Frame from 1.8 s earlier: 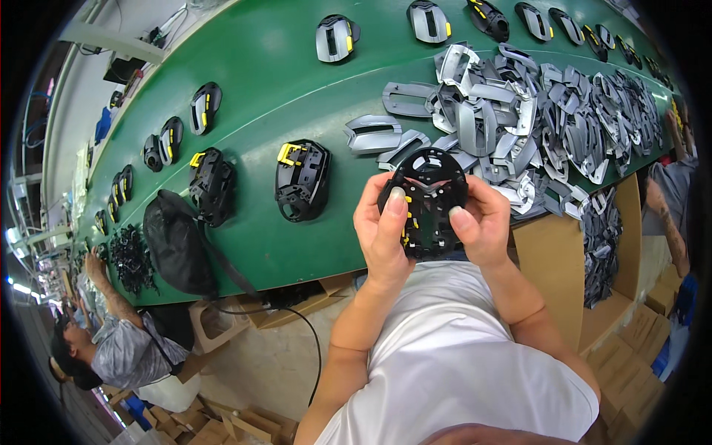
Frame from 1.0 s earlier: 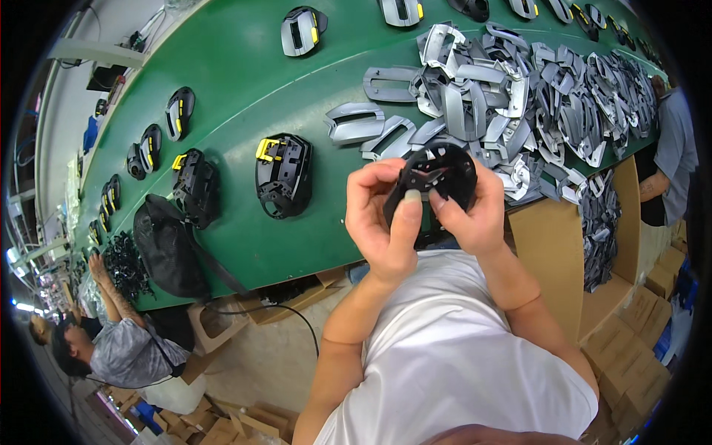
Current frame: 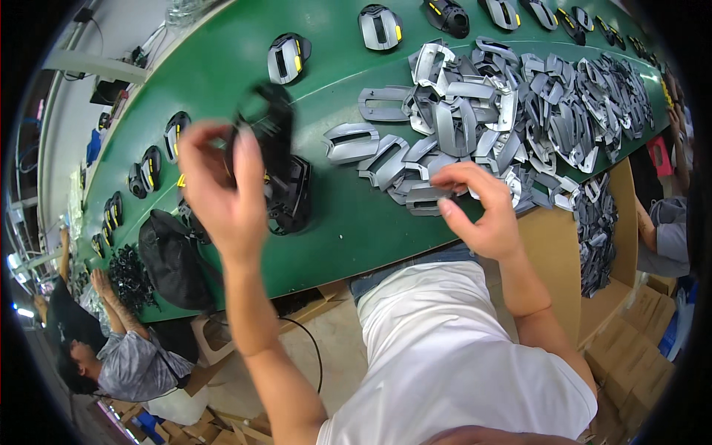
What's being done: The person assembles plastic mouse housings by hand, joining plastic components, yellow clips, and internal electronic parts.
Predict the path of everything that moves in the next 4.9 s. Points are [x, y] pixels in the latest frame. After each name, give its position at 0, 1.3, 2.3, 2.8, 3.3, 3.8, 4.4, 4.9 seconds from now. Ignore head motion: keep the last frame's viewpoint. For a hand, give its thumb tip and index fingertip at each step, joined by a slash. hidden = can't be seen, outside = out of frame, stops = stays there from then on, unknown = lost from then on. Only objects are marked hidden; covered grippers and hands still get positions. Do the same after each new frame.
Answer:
black mouse housing with gray cover and yellow clip: [265, 139] [212, 98] stops
gray slotted mouse cover: [428, 200] [395, 200] [409, 230] [423, 234] [409, 233] [417, 233] [419, 237] [444, 216]
left hand: [250, 134]/[228, 122] [352, 200]/[346, 184] [391, 194]/[388, 222] [405, 214]/[396, 234] [385, 205]/[385, 224] [387, 214]/[392, 226] [402, 209]/[396, 225] [428, 188]/[436, 196]
right hand: [449, 205]/[445, 183] [403, 218]/[403, 191] [407, 209]/[411, 219] [419, 222]/[424, 233] [409, 226]/[423, 231] [413, 235]/[427, 235] [413, 193]/[418, 214] [463, 188]/[455, 202]

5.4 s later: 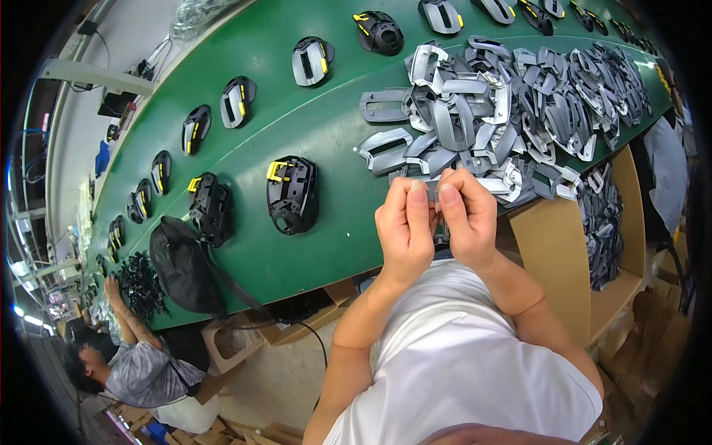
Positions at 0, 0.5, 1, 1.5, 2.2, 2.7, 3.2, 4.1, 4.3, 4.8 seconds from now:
gray slotted mouse cover: [435, 209] [439, 218] [442, 221] [442, 229] [430, 219] [425, 215] [424, 204] [443, 254] [454, 253] [431, 202]
black mouse housing with yellow clip: [379, 32] [379, 32] [379, 32] [379, 32] [379, 32] [379, 32] [379, 32] [312, 41] [321, 167] [421, 204]
left hand: [420, 189]/[428, 197] [423, 192]/[431, 205] [428, 198]/[435, 208] [425, 206]/[430, 215] [405, 197]/[423, 207] [402, 188]/[419, 198] [406, 172]/[403, 172] [347, 41]/[314, 19] [398, 206]/[345, 102] [408, 248]/[373, 172]
right hand: [446, 189]/[444, 202] [452, 195]/[449, 209] [455, 198]/[450, 213] [448, 204]/[446, 216] [446, 194]/[442, 211] [431, 196]/[434, 210] [434, 185]/[435, 191] [449, 262]/[445, 248] [461, 256]/[458, 242] [449, 198]/[444, 164]

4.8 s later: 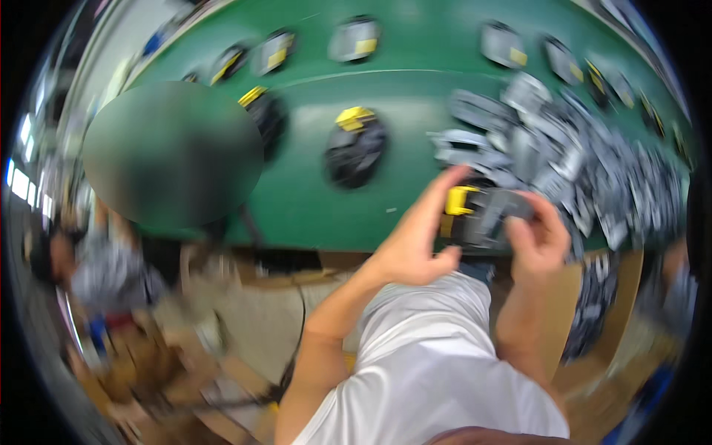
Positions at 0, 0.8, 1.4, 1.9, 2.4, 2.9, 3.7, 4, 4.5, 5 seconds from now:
gray slotted mouse cover: [495, 219] [507, 169] [522, 159] [517, 166] [523, 185] [528, 191] [527, 206] [522, 199] [523, 197] [531, 188]
black mouse housing with yellow clip: [469, 215] [467, 200] [471, 201] [468, 206] [478, 213] [479, 226] [515, 218] [510, 211] [511, 208] [521, 197]
left hand: [457, 251]/[461, 166] [493, 205]/[469, 170] [497, 205]/[477, 174] [497, 209]/[470, 196] [507, 214]/[487, 198] [507, 231]/[482, 209] [509, 249]/[496, 216] [507, 244]/[496, 206] [505, 242]/[489, 208] [524, 224]/[503, 198]
right hand: [512, 224]/[521, 192] [522, 165]/[521, 136] [529, 174]/[526, 144] [522, 184]/[519, 155] [528, 202]/[527, 166] [521, 220]/[525, 180] [517, 225]/[520, 196] [517, 222]/[519, 194] [518, 223]/[525, 187] [559, 192]/[546, 176]

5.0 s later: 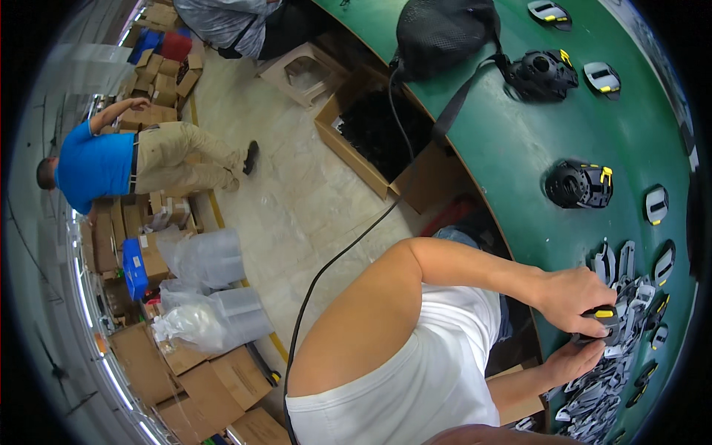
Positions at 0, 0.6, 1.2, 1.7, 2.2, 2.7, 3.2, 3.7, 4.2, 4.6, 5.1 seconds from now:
gray slotted mouse cover: [603, 325] [584, 316] [593, 300] [589, 303] [586, 310] [591, 323] [589, 327] [585, 319] [585, 316] [583, 314] [592, 317]
black mouse housing with yellow clip: [597, 323] [581, 315] [587, 300] [583, 303] [581, 309] [588, 319] [586, 320] [583, 315] [581, 314] [579, 311] [572, 320]
left hand: [596, 339]/[599, 312] [588, 320]/[590, 306] [590, 312]/[603, 287] [585, 311]/[600, 289] [575, 322]/[597, 289] [571, 336]/[591, 302] [578, 337]/[593, 308] [577, 325]/[584, 303] [589, 312]/[587, 302] [580, 306]/[576, 294] [613, 305]/[614, 287]
right hand: [601, 345]/[603, 329] [586, 331]/[589, 316] [582, 322]/[593, 297] [578, 324]/[590, 299] [577, 333]/[589, 308] [578, 344]/[593, 321] [564, 333]/[591, 319] [570, 338]/[587, 313] [576, 333]/[586, 309] [572, 333]/[586, 309] [555, 344]/[565, 340]

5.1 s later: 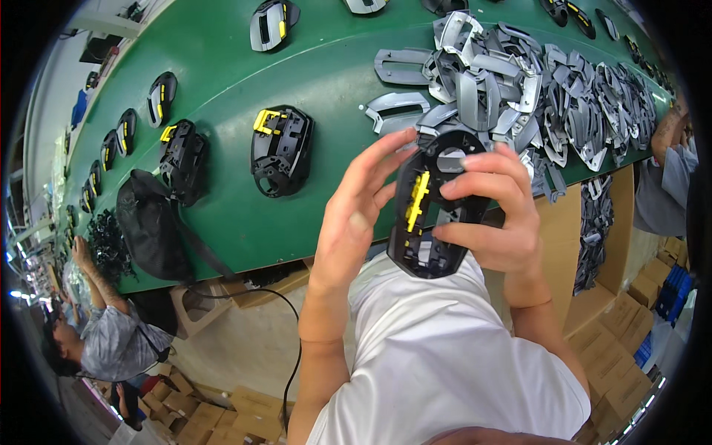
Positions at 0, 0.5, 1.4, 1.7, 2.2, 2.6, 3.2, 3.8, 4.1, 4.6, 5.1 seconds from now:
gray slotted mouse cover: [448, 165] [412, 157] hidden hidden hidden hidden hidden hidden hidden hidden [166, 73]
black mouse housing with yellow clip: [437, 206] [412, 200] [438, 186] [439, 192] [433, 186] [418, 173] [419, 171] [252, 108] [154, 53] [168, 83] [168, 83]
left hand: [377, 218]/[403, 135] [355, 167]/[395, 165] [410, 169]/[389, 156] [411, 175]/[388, 163] [407, 161]/[399, 148] [389, 155]/[388, 142] [389, 150]/[391, 143] [232, 104]/[231, 110] [154, 56]/[134, 64] [256, 44]/[256, 24] [411, 138]/[393, 91]
right hand: [463, 233]/[456, 230] [438, 227]/[433, 177] [434, 197]/[428, 163] [434, 202]/[425, 170] [430, 198]/[432, 163] [417, 180]/[419, 159] [420, 171]/[427, 157] [517, 245]/[466, 185] outside [517, 435]/[503, 437] [472, 200]/[460, 189]

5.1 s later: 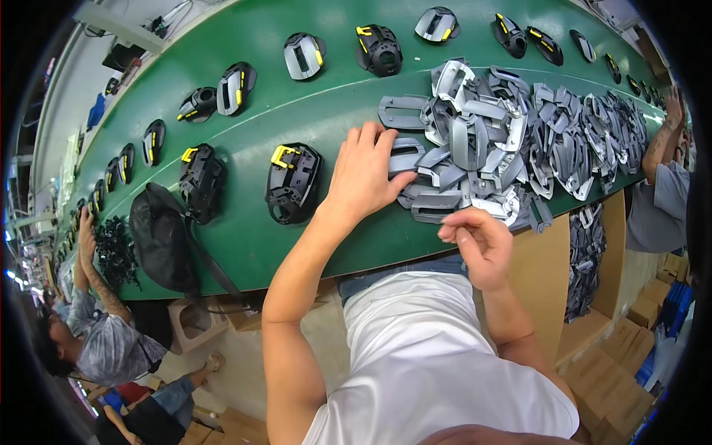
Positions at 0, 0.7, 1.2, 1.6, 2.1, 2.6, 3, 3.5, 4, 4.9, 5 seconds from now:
gray slotted mouse cover: [400, 157] [371, 147] [389, 174] [392, 183] [392, 184] [391, 188] [396, 179] [395, 175] [397, 178] [380, 167] [374, 169]
left hand: [409, 176]/[395, 133] [410, 160]/[365, 132] [383, 152]/[384, 159] [388, 158]/[387, 162] [387, 160]/[388, 168] [386, 152]/[390, 170] [380, 153]/[387, 162] [385, 152]/[391, 163] [386, 151]/[392, 160] [352, 93]/[332, 94] [336, 36]/[296, 41]
right hand: [461, 229]/[450, 219] [404, 142]/[400, 120] [394, 152]/[396, 164] [398, 153]/[399, 167] [400, 156]/[401, 173] [402, 171]/[404, 180] [410, 150]/[405, 171] [407, 152]/[406, 171] [409, 147]/[405, 170] [382, 155]/[383, 141] [374, 156]/[372, 141]

